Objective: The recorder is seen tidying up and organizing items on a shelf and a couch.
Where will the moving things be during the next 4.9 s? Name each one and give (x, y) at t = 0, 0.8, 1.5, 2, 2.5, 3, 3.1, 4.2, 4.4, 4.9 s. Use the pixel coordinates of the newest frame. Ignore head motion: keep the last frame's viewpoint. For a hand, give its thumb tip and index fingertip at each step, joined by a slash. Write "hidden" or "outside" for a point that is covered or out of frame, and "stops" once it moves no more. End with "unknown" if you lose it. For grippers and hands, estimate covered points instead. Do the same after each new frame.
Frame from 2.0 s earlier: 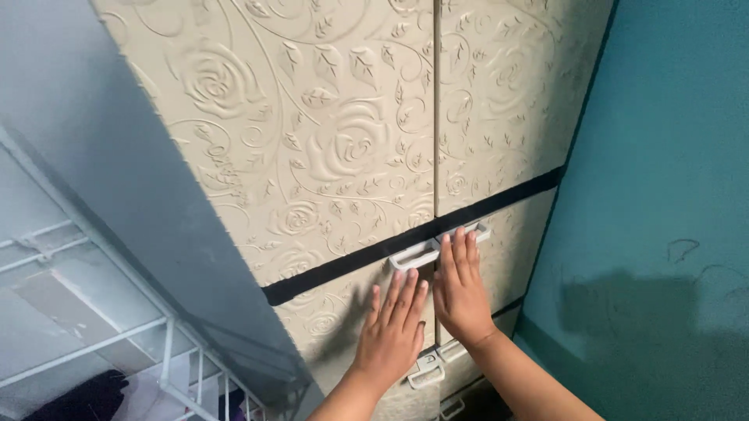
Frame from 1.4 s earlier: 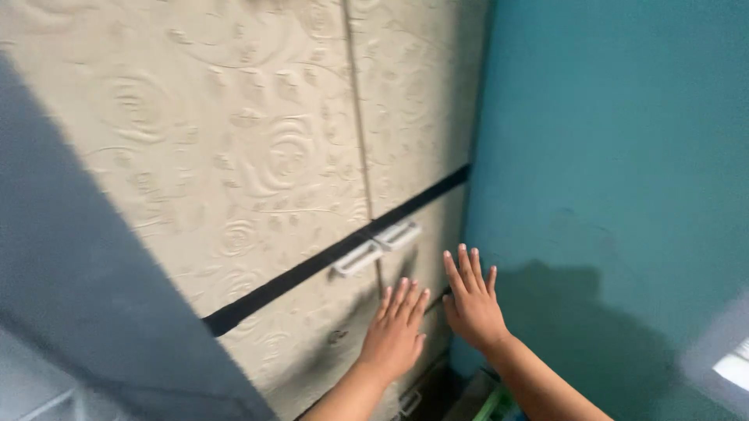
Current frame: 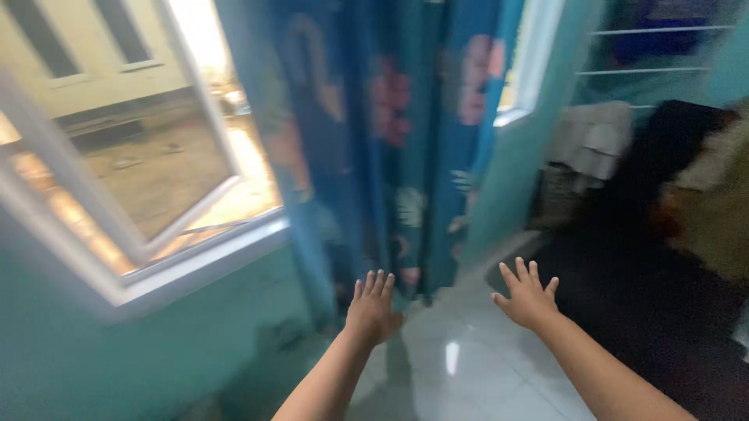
blue tote bag: hidden outside outside outside outside (721, 362) (727, 364) (657, 324) (621, 329) (588, 231)
left hand: (402, 315)/(389, 274) (486, 317)/(481, 277) (564, 337)/(553, 298) (576, 334)/(568, 300) (612, 332)/(608, 301) (664, 335)/(657, 306) (674, 331)/(665, 301) (670, 288)/(622, 246) (640, 284)/(600, 250) (604, 327)/(578, 321)
right hand: (493, 296)/(502, 265) (584, 330)/(600, 300) (667, 370)/(678, 341) (675, 375)/(688, 349) outside outside outside (698, 267)/(701, 264) (666, 282)/(671, 277) (675, 329)/(674, 324)

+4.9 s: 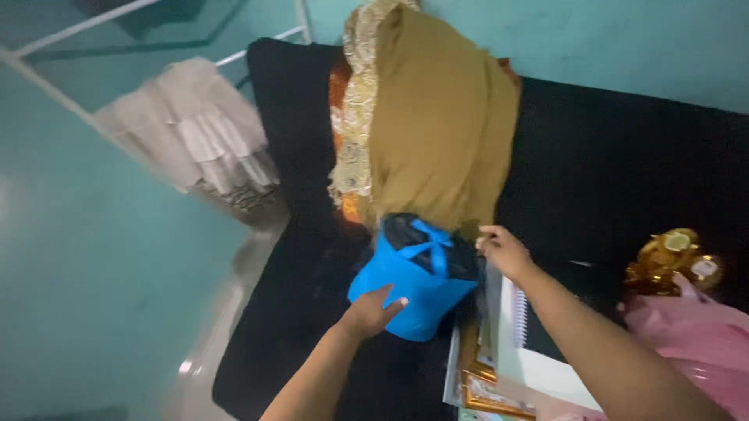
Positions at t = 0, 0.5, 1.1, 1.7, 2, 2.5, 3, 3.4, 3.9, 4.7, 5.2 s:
black spiral notebook with plastic folder: (544, 327) (422, 333) (389, 389) (409, 325) (421, 250) (359, 204) (329, 182) (320, 206) (315, 199) (300, 208) (300, 208)
orange and yellow booklets: (562, 410) (562, 410) (562, 410) (562, 410) (562, 410) (562, 410) (478, 190) (487, 199) (486, 206) (421, 174) (355, 201)
left hand: (405, 303)/(389, 284) (376, 368)/(361, 365) outside/(319, 393) (368, 344)/(368, 327) (376, 268)/(376, 258) (324, 238)/(324, 235) (300, 214)/(301, 212) (290, 229)/(277, 225) (332, 222)/(322, 215) (374, 236)/(378, 218) (343, 220)/(341, 213)
right hand: (479, 242)/(480, 229) (442, 324)/(445, 300) (434, 389)/(432, 360) (454, 344)/(461, 323) (472, 254)/(459, 265) (455, 199)/(446, 201) (468, 195)/(461, 183) (476, 212)/(457, 195) (481, 205)/(474, 202) (449, 183)/(444, 178) (404, 207)/(401, 201)

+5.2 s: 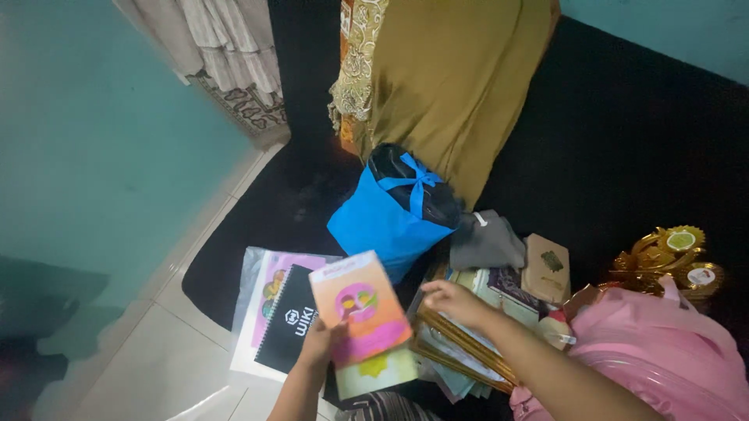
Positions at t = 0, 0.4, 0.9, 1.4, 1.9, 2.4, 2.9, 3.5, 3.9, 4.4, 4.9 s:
gold-framed photo of child in white: (468, 337) (468, 337) (473, 301) (479, 312) (527, 296) (511, 336) outside outside outside outside outside
left hand: (347, 321)/(345, 308) (337, 312)/(318, 300) (423, 291)/(422, 286) (430, 298)/(423, 303) (443, 281)/(453, 291) (421, 261)/(459, 299) (398, 358)/(407, 364) outside outside outside outside
right hand: (426, 304)/(421, 291) (451, 295)/(443, 279) (449, 315)/(442, 290) (461, 342)/(455, 305) (516, 306)/(521, 272) (502, 328)/(501, 282) outside outside/(411, 375) (389, 388)/(376, 370) outside/(334, 402) outside/(248, 407)

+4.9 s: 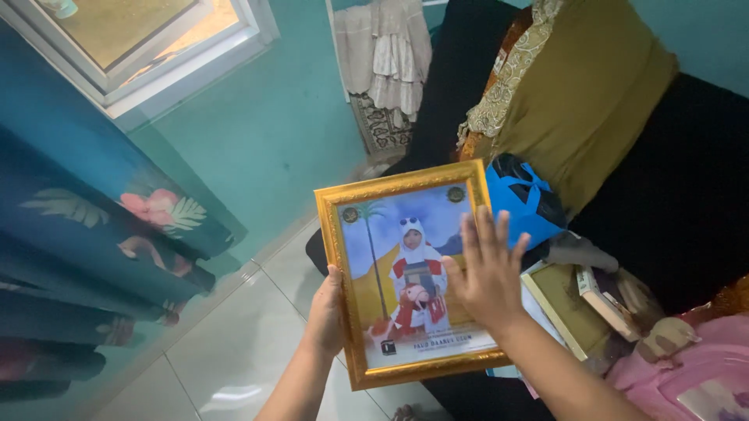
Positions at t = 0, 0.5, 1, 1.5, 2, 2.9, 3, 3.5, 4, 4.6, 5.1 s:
gold-framed photo of child in white: (415, 275) (430, 259) (451, 272) (434, 269) (384, 266) (381, 279) (373, 283) (365, 296) (378, 313) (398, 294) (400, 296)
blue-edged white booklet: (532, 327) (532, 327) (532, 327) (532, 327) (507, 351) (466, 288) (468, 275) (449, 260) stops
gold-framed graduation photo: (510, 334) (510, 334) (510, 334) (510, 334) (510, 334) (510, 334) (510, 334) (510, 334) (514, 341) (558, 344) (551, 342)
left hand: (330, 267)/(364, 263) (346, 255)/(377, 251) (371, 258)/(399, 260) (362, 256)/(388, 259) (338, 257)/(352, 271) (347, 269)/(361, 276) (341, 274)/(354, 283) (330, 291)/(345, 297) (339, 303)/(354, 307) (357, 280)/(373, 283) (360, 282)/(374, 289)
right hand: (449, 257)/(478, 215) (385, 355)/(379, 293) (413, 253)/(435, 199) (432, 248)/(446, 201) (482, 321)/(477, 304) (485, 283)/(479, 274) (486, 273)/(486, 261) (494, 354)/(491, 347) (493, 354)/(493, 346) (523, 319)/(527, 321) (519, 309)/(524, 310)

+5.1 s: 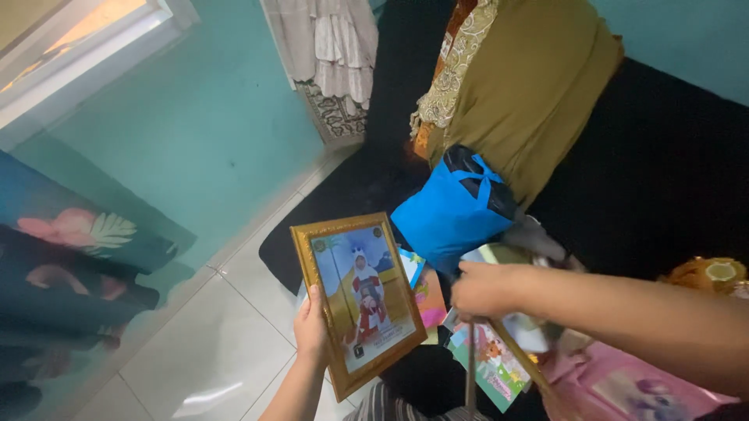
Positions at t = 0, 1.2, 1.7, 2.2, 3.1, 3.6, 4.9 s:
gold-framed photo of child in white: (359, 302) (369, 282) (368, 268) (347, 250) (319, 243) (233, 312) outside
gold-framed graduation photo: (515, 351) (454, 192) (427, 202) (420, 245) (345, 252) (266, 343) hidden
left hand: (314, 288)/(331, 295) (320, 272)/(345, 265) (331, 246)/(352, 236) (327, 252)/(353, 248) (265, 256)/(276, 242) (161, 373)/(179, 340) outside
right hand: (483, 317)/(488, 318) (549, 210)/(538, 206) (479, 270)/(476, 268) (497, 259)/(495, 263) (431, 233)/(428, 230) (357, 240)/(348, 234) unknown

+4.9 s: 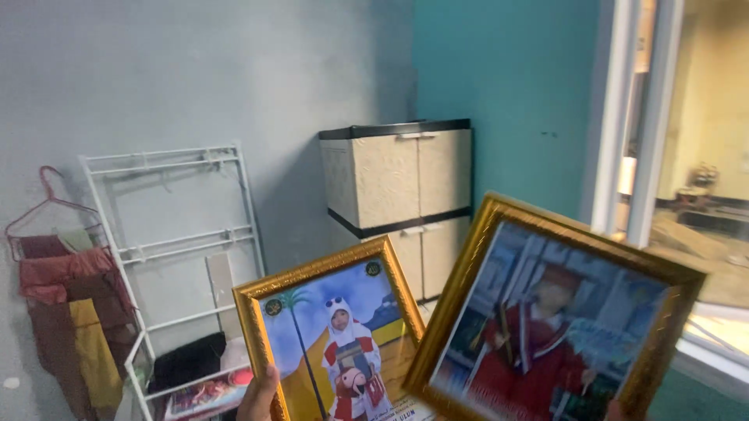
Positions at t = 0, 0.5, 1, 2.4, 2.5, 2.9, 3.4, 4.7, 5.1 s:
gold-framed photo of child in white: (337, 345) (284, 228) (260, 67) (323, 70) (325, 73) (325, 66) (326, 70) stops
gold-framed graduation photo: hidden (495, 183) (459, 53) (413, 62) (413, 64) (419, 67) (419, 71) (405, 68) (404, 68)
left hand: (273, 363)/(282, 354) (223, 238)/(235, 233) (229, 81)/(226, 72) (299, 52)/(299, 58) (300, 56)/(299, 62) (309, 69)/(297, 73) (308, 74)/(300, 77) stops

